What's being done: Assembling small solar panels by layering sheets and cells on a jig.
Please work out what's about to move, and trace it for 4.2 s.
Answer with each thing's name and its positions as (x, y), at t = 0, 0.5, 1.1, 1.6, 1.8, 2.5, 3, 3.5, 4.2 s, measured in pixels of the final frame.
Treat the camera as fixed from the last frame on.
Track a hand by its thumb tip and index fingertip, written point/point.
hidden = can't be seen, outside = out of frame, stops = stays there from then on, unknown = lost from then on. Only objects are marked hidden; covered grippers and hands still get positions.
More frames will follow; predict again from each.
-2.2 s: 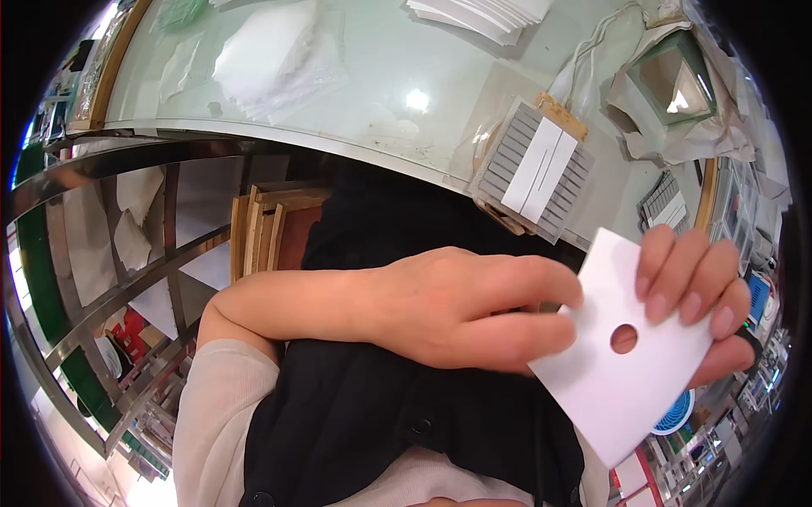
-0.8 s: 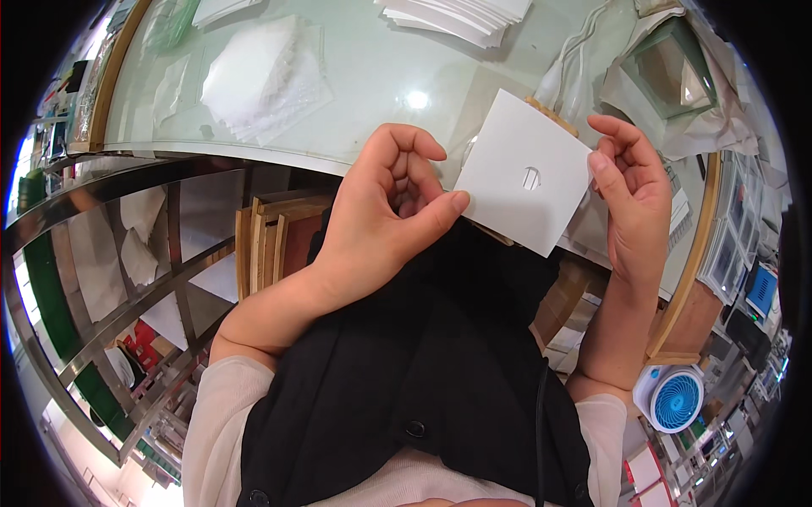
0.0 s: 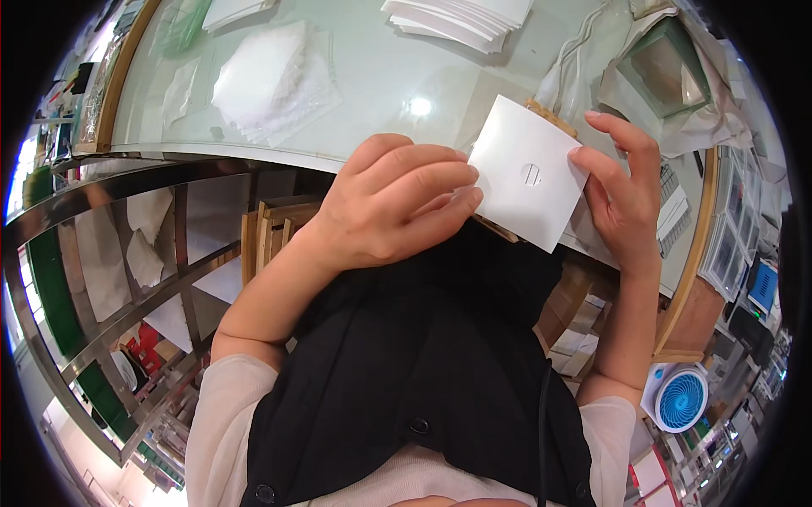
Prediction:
small striped solar cell panel: hidden (537, 183) (522, 189) (523, 202) (524, 205) (526, 197) (526, 193) (528, 191) (513, 200)
left hand: (447, 195)/(472, 192) (440, 221)/(456, 174) (440, 217)/(460, 166) (439, 248)/(467, 173) (445, 247)/(474, 171) (453, 247)/(482, 168) (452, 244)/(477, 162) (458, 238)/(481, 158) (457, 231)/(459, 153)
right hand: (598, 163)/(584, 152) (624, 196)/(602, 161) (602, 189)/(587, 152) (607, 208)/(595, 177) (611, 208)/(598, 203) (607, 195)/(599, 199) (606, 190)/(599, 191) (604, 191)/(596, 185) (570, 190)/(582, 151)

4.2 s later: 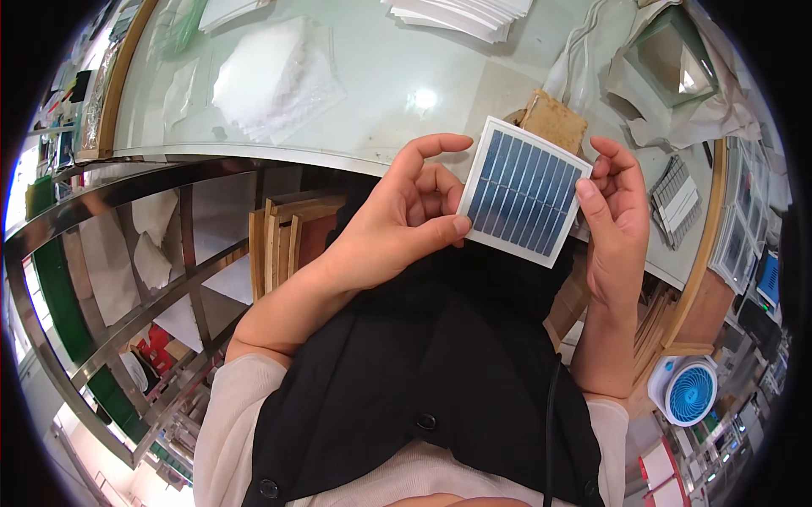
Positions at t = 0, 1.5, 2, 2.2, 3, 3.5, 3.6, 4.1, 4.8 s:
small striped solar cell panel: (524, 193) (743, 264) hidden hidden hidden hidden hidden hidden hidden
clear square glass pane: hidden hidden (677, 59) (672, 58) (539, 163) stops
translucent film sheet: hidden hidden hidden hidden (281, 65) (349, 102) (389, 124) (529, 293) (635, 270)
left hand: (468, 225)/(468, 145) (457, 209)/(451, 151) (446, 218)/(446, 171) (402, 204)/(398, 170) (302, 75)/(291, 72) (361, 126)/(347, 121) (371, 141)/(356, 131) (465, 311)/(486, 303) (490, 200)/(471, 171)
right hand: (582, 181)/(593, 141) (753, 282)/(756, 283) (678, 81)/(698, 63) (697, 73)/(710, 71) (612, 142)/(595, 129) (586, 148)/(614, 131) (572, 180)/(618, 142) (542, 269)/(539, 248) (663, 218)/(663, 223)

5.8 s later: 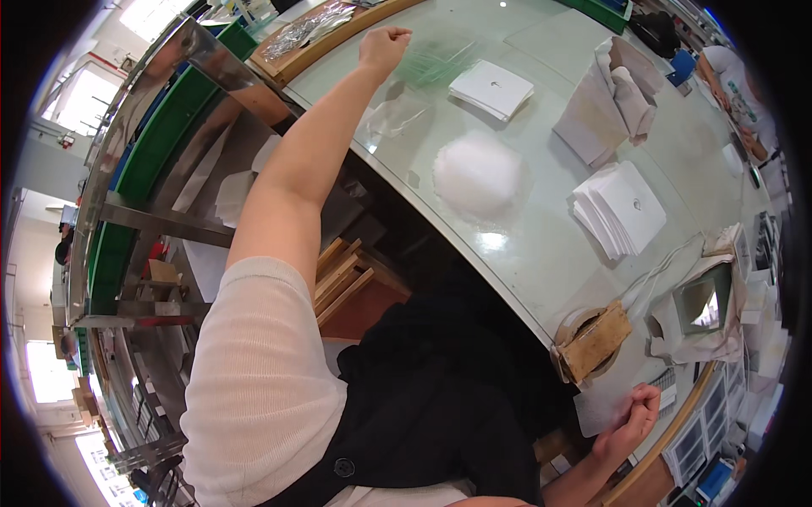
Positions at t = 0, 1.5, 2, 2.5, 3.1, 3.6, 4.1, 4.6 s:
translucent film sheet: (609, 404) (601, 416) (612, 413) (601, 404) (581, 339) stops
left hand: (407, 38)/(407, 36) (671, 42)/(664, 47) (578, 309)/(596, 283) (556, 380)/(576, 373) (544, 337)/(559, 334) (541, 338)/(557, 333) (539, 339)/(554, 329) (537, 330)/(555, 301)
right hand: (636, 400)/(636, 400) (630, 409)/(630, 410) (650, 410)/(648, 410) (641, 390)/(638, 391) (620, 335)/(625, 322) (616, 335)/(623, 322) (648, 393)/(676, 380) (650, 404)/(682, 386)

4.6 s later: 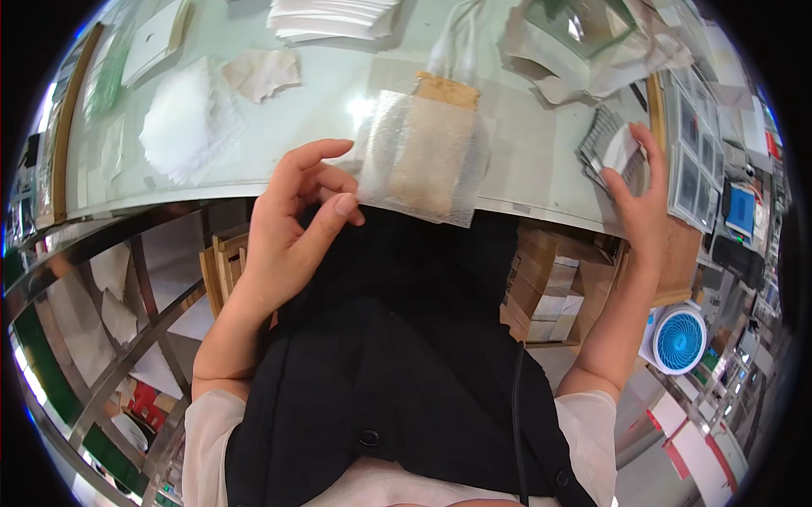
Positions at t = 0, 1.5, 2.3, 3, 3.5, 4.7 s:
small striped solar cell panel: (614, 151) (436, 163) (435, 160) (429, 155) (416, 163) (416, 163)
white backsheet with hole: hidden hidden hidden hidden outside (435, 297)
left hand: (353, 196)/(347, 146) (385, 204)/(379, 186) (386, 203)/(381, 185) (380, 207)/(366, 173) (346, 219)/(332, 202) (329, 268)/(327, 258)
right hand: (612, 171)/(640, 131) (506, 119)/(509, 107) (509, 118)/(506, 110) (527, 111)/(521, 100) outside (539, 261)/(555, 268)

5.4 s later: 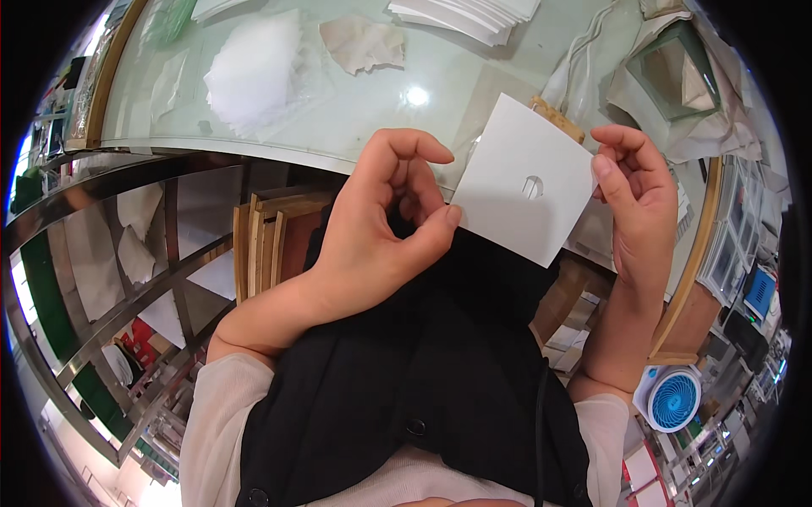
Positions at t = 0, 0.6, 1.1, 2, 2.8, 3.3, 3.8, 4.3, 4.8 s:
white backsheet with hole: (525, 181) (522, 182) (546, 222) hidden hidden hidden hidden hidden hidden
left hand: (453, 216)/(442, 159) (429, 211)/(474, 200) (445, 225)/(471, 220) (448, 243)/(469, 170) (452, 246)/(474, 172) (455, 237)/(468, 170) (461, 228)/(463, 156) stops
right hand: (602, 160)/(595, 134) (595, 172)/(588, 161) (608, 197)/(607, 180) (628, 192)/(595, 171) unknown

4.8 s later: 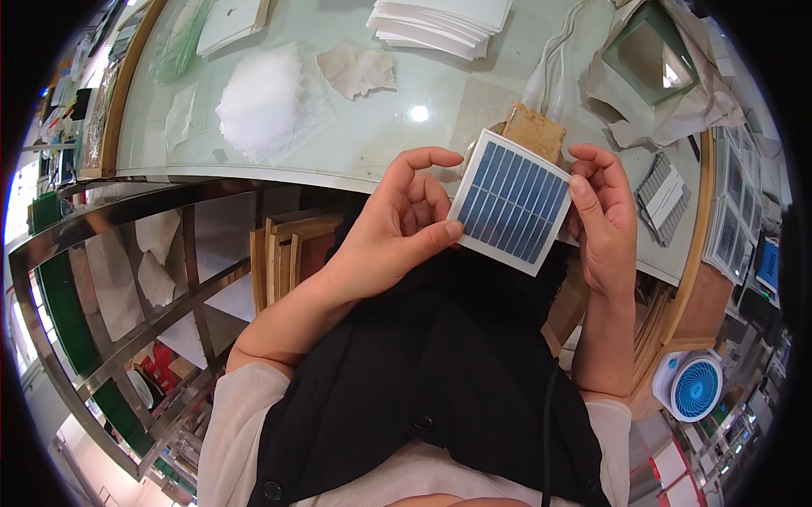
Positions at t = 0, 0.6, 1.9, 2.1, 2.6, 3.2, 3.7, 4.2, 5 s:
small striped solar cell panel: (513, 202) (520, 201) (740, 253) hidden hidden hidden hidden hidden hidden
clear square glass pane: hidden hidden hidden hidden (676, 60) (650, 155) (540, 178) (521, 172) (507, 167)
translucent film sheet: hidden hidden hidden hidden hidden hidden (270, 95) (315, 134) (505, 322)
left hand: (461, 232)/(460, 167) (455, 234)/(498, 210) (427, 240)/(439, 203) (438, 237)/(456, 206) (353, 179)/(357, 158) (318, 134)/(296, 124) (307, 119)/(296, 118) (276, 140)/(264, 123) (451, 362)/(453, 349)
right hand: (576, 177)/(572, 149) (579, 187)/(569, 161) (747, 248)/(748, 254) (773, 220)/(777, 219) (700, 77)/(703, 71) (699, 147)/(685, 141) (587, 162)/(591, 146) (554, 156)/(572, 142) (547, 270)/(517, 232)

